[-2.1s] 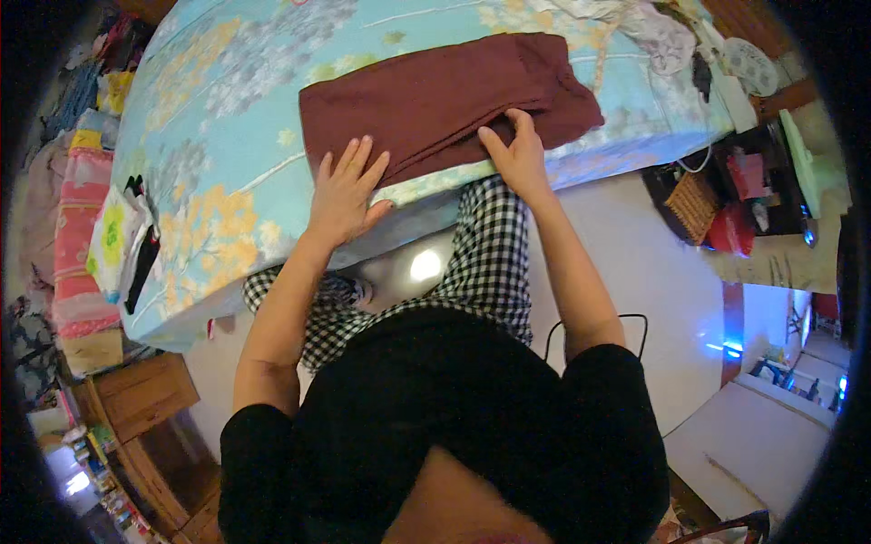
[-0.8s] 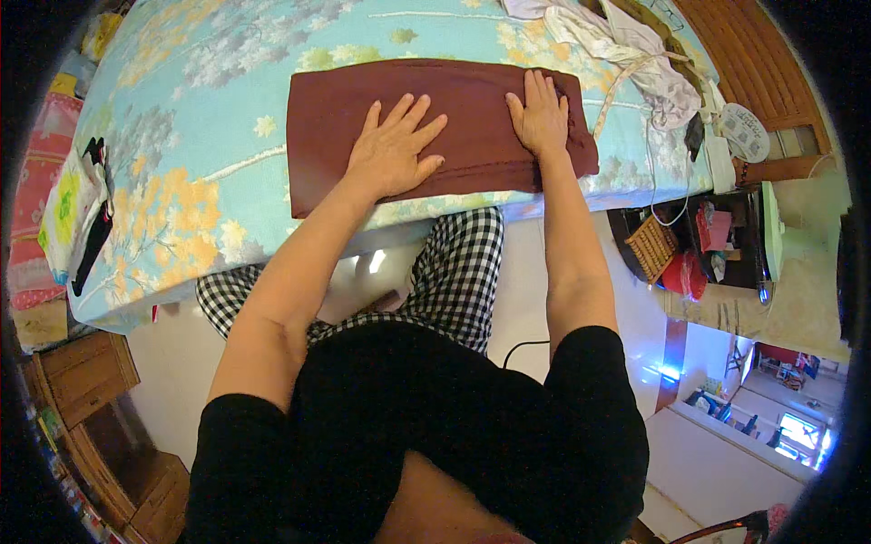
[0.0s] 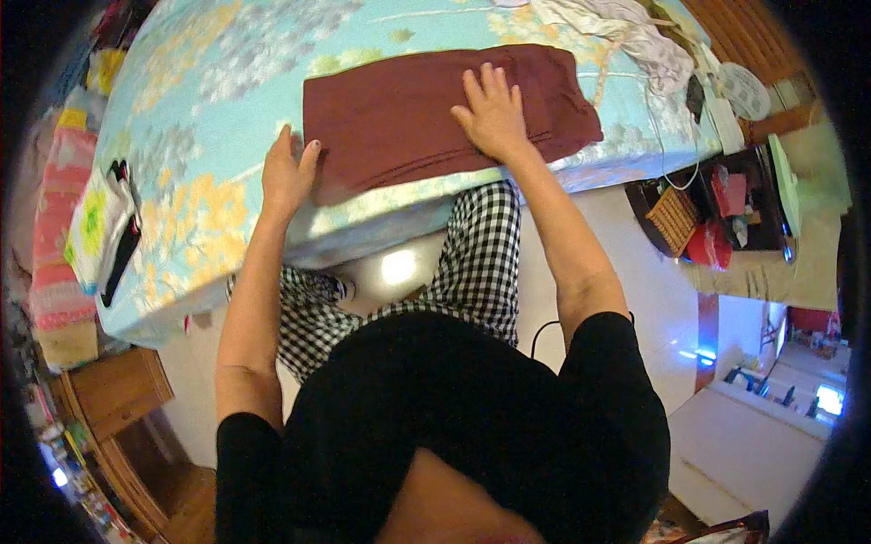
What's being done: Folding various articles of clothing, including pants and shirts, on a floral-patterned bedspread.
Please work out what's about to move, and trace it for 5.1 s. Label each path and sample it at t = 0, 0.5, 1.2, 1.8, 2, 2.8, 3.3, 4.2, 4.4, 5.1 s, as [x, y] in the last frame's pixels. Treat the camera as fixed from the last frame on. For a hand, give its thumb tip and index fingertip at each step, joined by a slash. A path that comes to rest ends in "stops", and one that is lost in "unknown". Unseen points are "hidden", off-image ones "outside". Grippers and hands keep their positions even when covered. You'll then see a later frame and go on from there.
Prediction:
maroon pants: [446, 116] [453, 111] [533, 111] [525, 111] [525, 113] [335, 228] [149, 141] [158, 159] [157, 160] [162, 153]
left hand: [319, 147]/[294, 123] [315, 114]/[317, 104] [569, 68]/[555, 53] [497, 69]/[481, 39] [496, 79]/[472, 55] [263, 258]/[282, 201] [117, 188]/[115, 178] [174, 212]/[161, 213] [162, 184]/[170, 184] [162, 160]/[171, 147]
right hand: [454, 107]/[471, 71] [434, 66]/[437, 46] [594, 136]/[558, 100] [567, 176]/[564, 168] [549, 183]/[554, 178] [419, 233]/[411, 188] [170, 125]/[183, 97] [229, 177]/[224, 169] stops

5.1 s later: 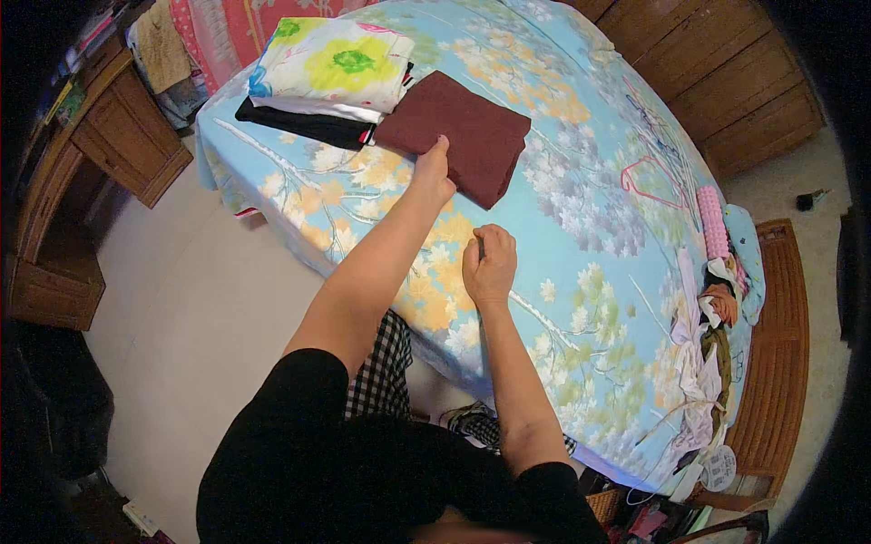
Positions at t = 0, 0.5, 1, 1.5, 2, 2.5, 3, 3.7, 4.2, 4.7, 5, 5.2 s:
left hand: [443, 133]/[455, 133] [327, 113]/[316, 138] [322, 80]/[279, 90] [295, 71]/[258, 78] [333, 68]/[307, 31] [413, 134]/[449, 129] [443, 166]/[457, 136] [520, 299]/[539, 274] [576, 332]/[593, 309] stops
right hand: [477, 242]/[480, 233] [480, 243]/[483, 236] [480, 246]/[483, 237] [483, 244]/[486, 237] [476, 244]/[480, 237] [475, 245]/[479, 239] [461, 237]/[467, 234] [552, 295]/[569, 276] [658, 395]/[666, 400] [673, 383]/[682, 374] [675, 367]/[676, 364] [672, 342]/[669, 343]

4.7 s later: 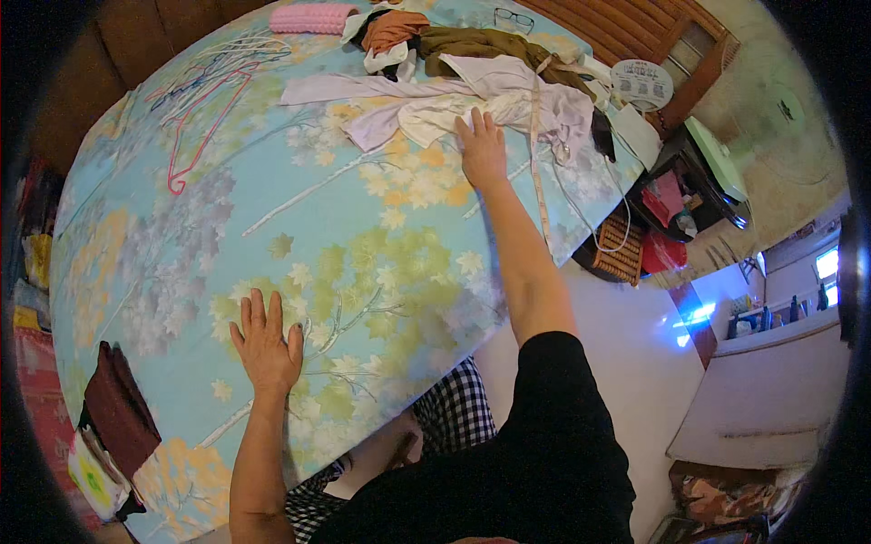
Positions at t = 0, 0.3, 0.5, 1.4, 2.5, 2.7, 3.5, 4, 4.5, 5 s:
pale lilac and white long-sleeved shirt: [463, 109] [460, 108] [453, 120] [381, 372] [142, 395] [304, 460] [369, 470] [349, 452] [334, 468] [332, 453]
left hand: [293, 328]/[273, 295] [296, 331]/[275, 298] [294, 330]/[274, 299] [313, 454]/[275, 427] [108, 503]/[98, 473] [206, 511]/[197, 495] [261, 401]/[242, 374] [280, 389]/[253, 358] [258, 382]/[226, 353] [308, 379]/[292, 352]
right hand: [467, 140]/[460, 122] [447, 130]/[446, 125] [397, 135]/[400, 137] [392, 375]/[394, 340] [524, 189]/[523, 134] [499, 344]/[489, 318] [649, 390]/[629, 369] [435, 395]/[444, 364] [456, 432]/[444, 416] [450, 472]/[441, 460]

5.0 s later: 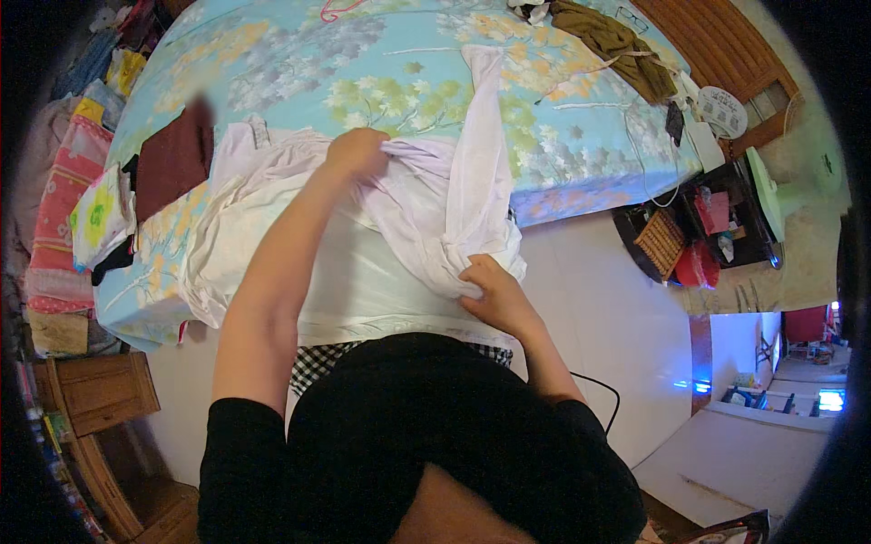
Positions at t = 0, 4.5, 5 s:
pale lilac and white long-sleeved shirt: [374, 224] [323, 13] [256, 35]
right hand: [466, 299]/[466, 278] outside unknown

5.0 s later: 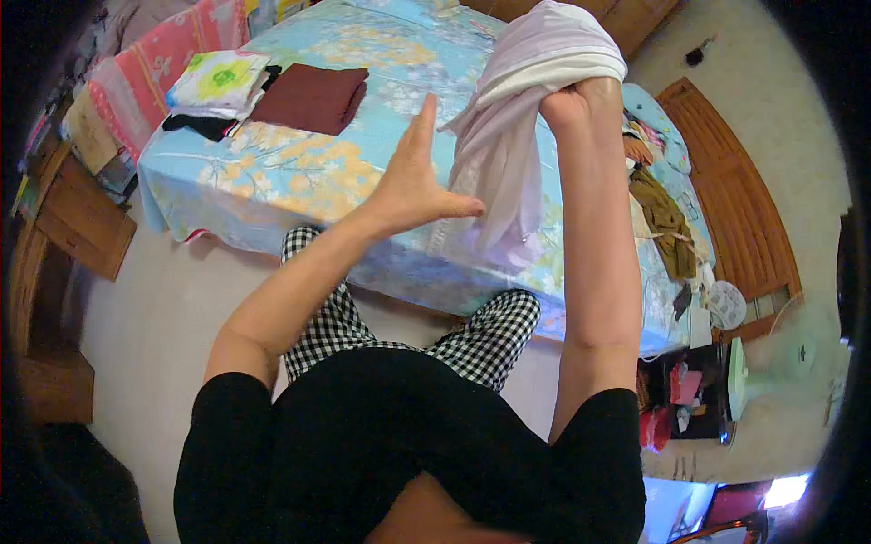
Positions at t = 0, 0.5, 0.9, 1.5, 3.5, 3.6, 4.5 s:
pale lilac and white long-sleeved shirt: [524, 95] [454, 59] [347, 103] [355, 178] [193, 84] [230, 78] [227, 70]
left hand: [474, 200]/[423, 99] [405, 115]/[398, 94] [315, 70]/[335, 55] [338, 142]/[364, 126] [243, 99]/[231, 97] [233, 94]/[214, 106] [507, 234]/[518, 209]
right hand: [587, 16]/[580, 15] [550, 26]/outside [455, 154]/[456, 136] [383, 217]/[371, 185] [386, 218]/[404, 190] [377, 214]/[396, 186] [512, 239]/[509, 237]

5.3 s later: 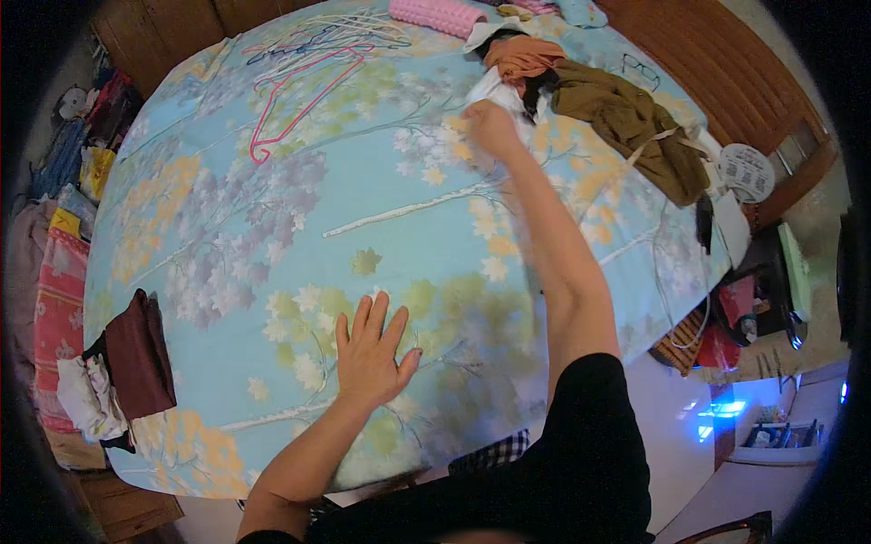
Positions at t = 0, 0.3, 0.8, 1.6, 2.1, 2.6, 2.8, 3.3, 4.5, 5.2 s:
orange, grey and black top: [523, 57] [426, 233] [312, 398] [542, 247] [690, 302] [628, 451] [589, 462] [481, 537] outside [554, 392]
white garment: [495, 95] [367, 373] [357, 380] [310, 432] [346, 417] [358, 447] [285, 408] [76, 384] hidden hidden
left hand: [416, 353]/[403, 311] [418, 355]/[395, 315] [309, 423]/[296, 388] [259, 406]/[278, 386] [320, 407]/[310, 380] [330, 412]/[302, 385] [254, 376]/[224, 351] [206, 418]/[195, 386] unknown
right hand: [478, 119]/[471, 118] [341, 464]/[339, 465] [350, 494]/[332, 437] unknown

